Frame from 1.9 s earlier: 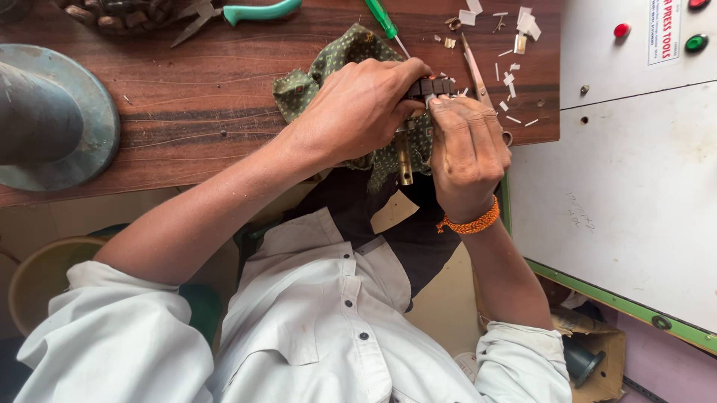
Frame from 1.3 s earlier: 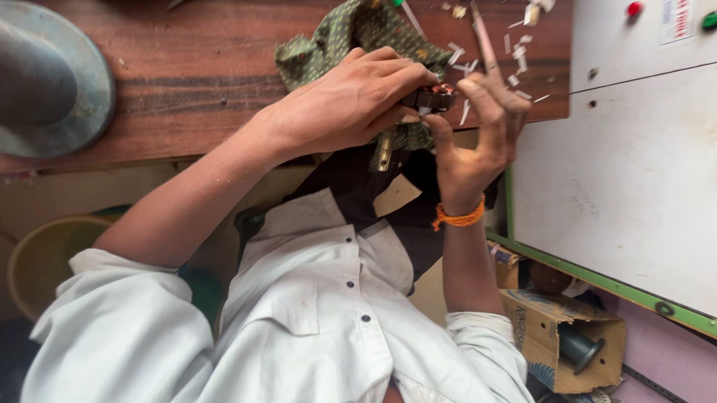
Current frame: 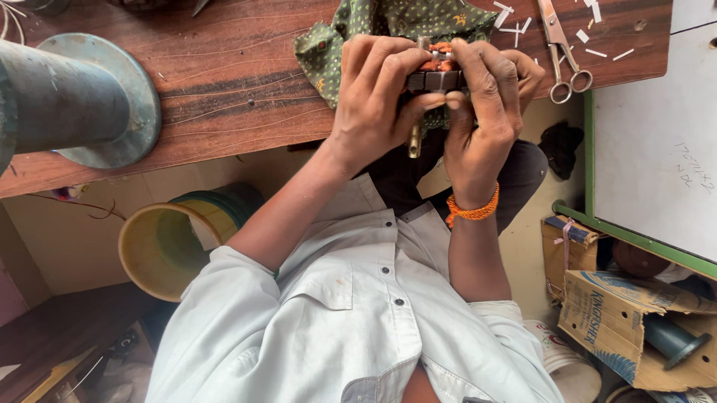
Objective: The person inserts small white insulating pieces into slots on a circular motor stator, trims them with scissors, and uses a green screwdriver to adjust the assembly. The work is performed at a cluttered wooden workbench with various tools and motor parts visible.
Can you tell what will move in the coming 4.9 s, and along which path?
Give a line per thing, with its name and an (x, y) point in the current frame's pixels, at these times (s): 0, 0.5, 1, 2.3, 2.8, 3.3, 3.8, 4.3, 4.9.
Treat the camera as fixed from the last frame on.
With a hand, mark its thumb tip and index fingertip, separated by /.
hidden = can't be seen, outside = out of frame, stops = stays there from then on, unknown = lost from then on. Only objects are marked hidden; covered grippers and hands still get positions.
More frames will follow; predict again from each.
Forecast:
circular motor stator with copper windings: (431, 76) (428, 80) (415, 71) (435, 75) (426, 29) (432, 21) (444, 19) stops
green-handled screwdriver: outside outside outside outside outside (474, 2) (538, 72) (515, 102) (534, 86)
left hand: (446, 104)/(423, 53) (434, 131)/(429, 83) (429, 115)/(410, 71) (428, 100)/(436, 43) (408, 51)/(431, 9) (427, 54)/(447, 1) (448, 52)/outside (452, 41)/outside (453, 40)/outside
right hand: (443, 87)/(456, 47) (454, 119)/(466, 57) (435, 110)/(439, 61) (455, 96)/(457, 54) outside unknown

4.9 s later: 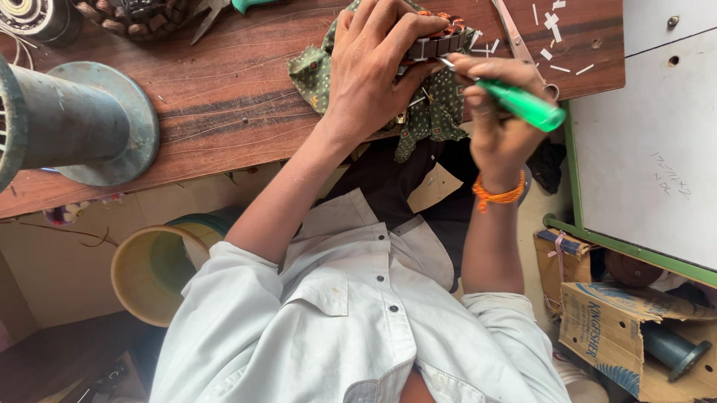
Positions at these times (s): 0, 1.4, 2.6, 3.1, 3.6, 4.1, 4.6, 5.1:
circular motor stator with copper windings: (422, 43) (423, 47) (406, 37) (397, 47) stops
green-handled screwdriver: (506, 96) (511, 39) hidden hidden hidden hidden hidden hidden
metal scissors: (518, 47) (518, 47) (518, 47) (518, 47) (518, 47) (518, 47) (548, 101) (456, 186)
small white insulating piece: hidden hidden hidden outside (510, 154) (466, 164) (455, 150) (447, 149)
left hand: (434, 62)/(440, 17) (455, 68)/(443, 30) (394, 75)/outside (315, 66)/(291, 30) (471, 196)/(497, 157) (462, 170)/(458, 162) (456, 149)/(466, 132) (447, 140)/(447, 136)
right hand: (471, 92)/(479, 66) (473, 48)/(493, 14) unknown

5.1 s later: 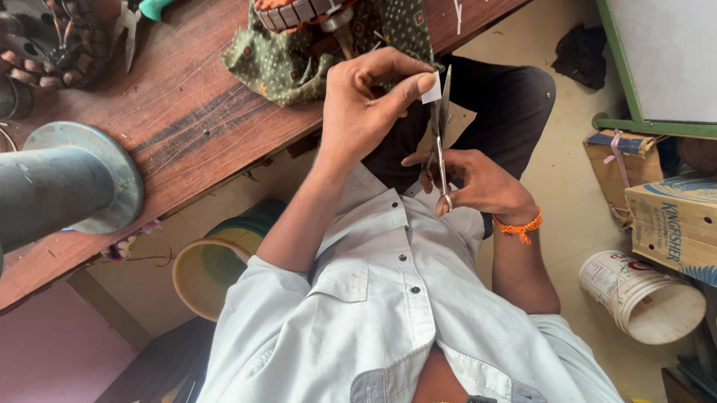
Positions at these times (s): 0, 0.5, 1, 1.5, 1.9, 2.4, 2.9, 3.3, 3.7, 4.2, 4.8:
metal scissors: (438, 137) (432, 132) (532, 88) (509, 104) (521, 119) (544, 109) (413, 137) (418, 131) (431, 139) (440, 127) (428, 135)
small white insulating piece: (431, 88) (418, 95) (421, 129) (426, 137) (429, 127) (434, 112) (404, 96) (405, 95) (397, 81) (411, 72) (421, 93)
left hand: (428, 79)/(428, 73) (416, 75)/(415, 72) (420, 134)/(419, 115) (430, 142)/(434, 134) (427, 154)/(436, 148) (425, 115)/(428, 90) (401, 85)/(401, 79) (398, 84)/(398, 78) (389, 74)/(389, 69) (400, 76)/(398, 56) (415, 83)/(416, 79)
right hand: (437, 211)/(411, 164) (440, 209)/(429, 188) (449, 146)/(455, 99) (436, 147)/(444, 127) (429, 143)/(447, 120) (432, 129)/(453, 102) (420, 224)/(396, 171) (428, 222)/(411, 180) (437, 210)/(431, 190) (431, 219)/(413, 167) (428, 218)/(417, 178)

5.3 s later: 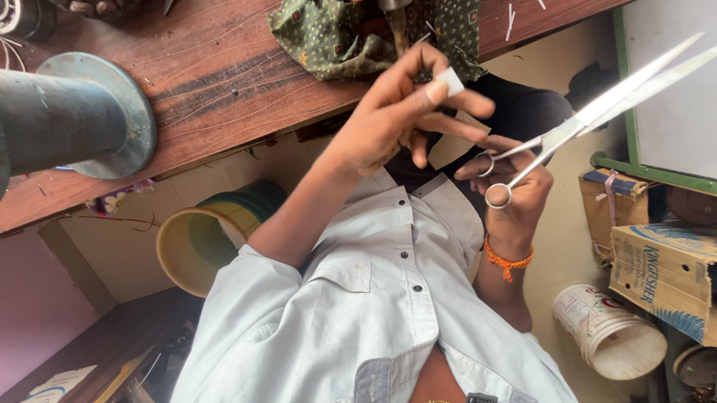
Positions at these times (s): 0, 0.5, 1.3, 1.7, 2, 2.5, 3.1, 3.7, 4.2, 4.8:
metal scissors: (574, 127) outside outside stops
small white insulating piece: (450, 82) (404, 78) (412, 85) (437, 96) (431, 88) (438, 64) hidden hidden (418, 58) (417, 39)
left hand: (437, 80)/(437, 80) (394, 83)/(400, 77) (406, 92)/(410, 82) (428, 97)/(434, 91) (422, 90)/(421, 85) (433, 83)/(428, 68) (411, 76)/(425, 58) (426, 80)/(428, 69) (401, 63)/(401, 54) (403, 42)/(394, 21)
right hand: (486, 196)/(478, 145) (538, 66)/(563, 19) (418, 87)/(423, 76) (439, 94)/(445, 87) (431, 87)/(446, 76) (446, 65)/(448, 59) (437, 57)/(449, 51) (433, 74)/(451, 74) (422, 56)/(427, 37) (427, 44)/(425, 23)

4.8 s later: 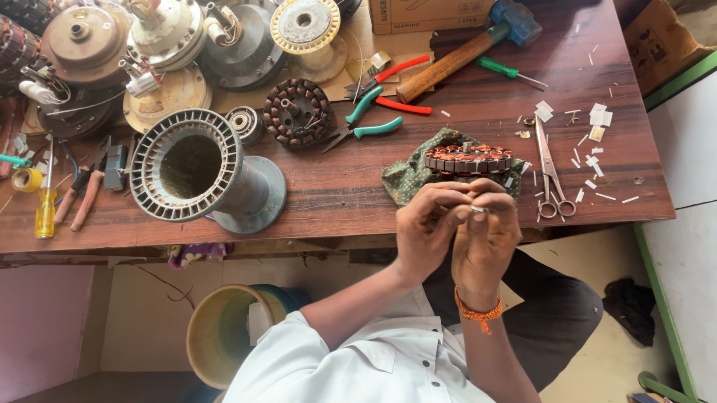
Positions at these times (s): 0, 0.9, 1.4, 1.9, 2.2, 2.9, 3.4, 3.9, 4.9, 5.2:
circular motor stator with copper windings: (467, 160) (467, 160) (467, 160) (481, 168) (484, 172) (482, 163) (477, 158) (488, 159) (479, 172) (486, 174)
small white insulating piece: (477, 209) (492, 256) (500, 279) (552, 243) (492, 203) (491, 200) (488, 207) (505, 172) (508, 180) (506, 188)
left hand: (468, 209)/(464, 196) (466, 290)/(465, 276) (460, 249)/(465, 220) (471, 180)/(493, 142) (483, 188)/(509, 139) (479, 188)/(490, 153) (486, 178)/(496, 151) (493, 177)/(500, 150) (498, 182)/(502, 160) (496, 192)/(501, 166)
right hand: (484, 213)/(484, 202) (485, 282)/(480, 286) (509, 282)/(502, 273) (551, 242)/(555, 243) (496, 200)/(503, 201) (488, 195)/(500, 195) (491, 204)/(500, 200) (510, 176)/(516, 174) (510, 180)/(523, 175) (511, 189)/(518, 184)

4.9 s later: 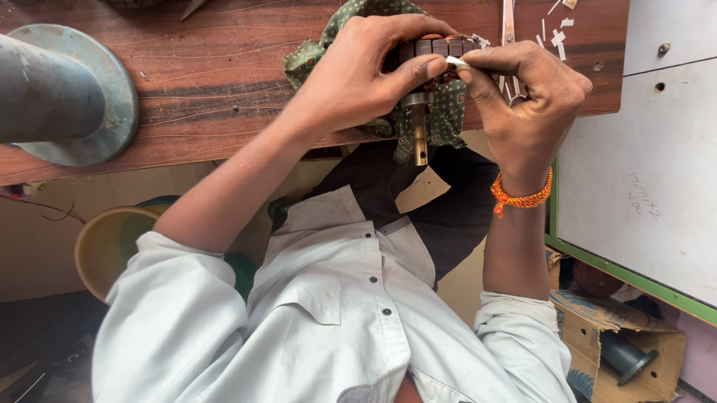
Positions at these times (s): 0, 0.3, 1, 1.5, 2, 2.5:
circular motor stator with copper windings: (423, 54) (431, 62) (447, 56) (425, 108) (424, 81) (424, 107)
small white insulating piece: (456, 62) (451, 74) (443, 104) (437, 124) (435, 95) (434, 137)
left hand: (443, 66)/(449, 29) (439, 79)/(449, 39) (452, 72)/(455, 32) (427, 140)/(438, 80) (434, 101)/(420, 59) (434, 137)/(424, 90)
right hand: (459, 62)/(475, 54) (456, 74)/(468, 67) (478, 75)/(471, 63) (428, 131)/(456, 78) (431, 102)/(447, 53) (439, 137)/(449, 94)

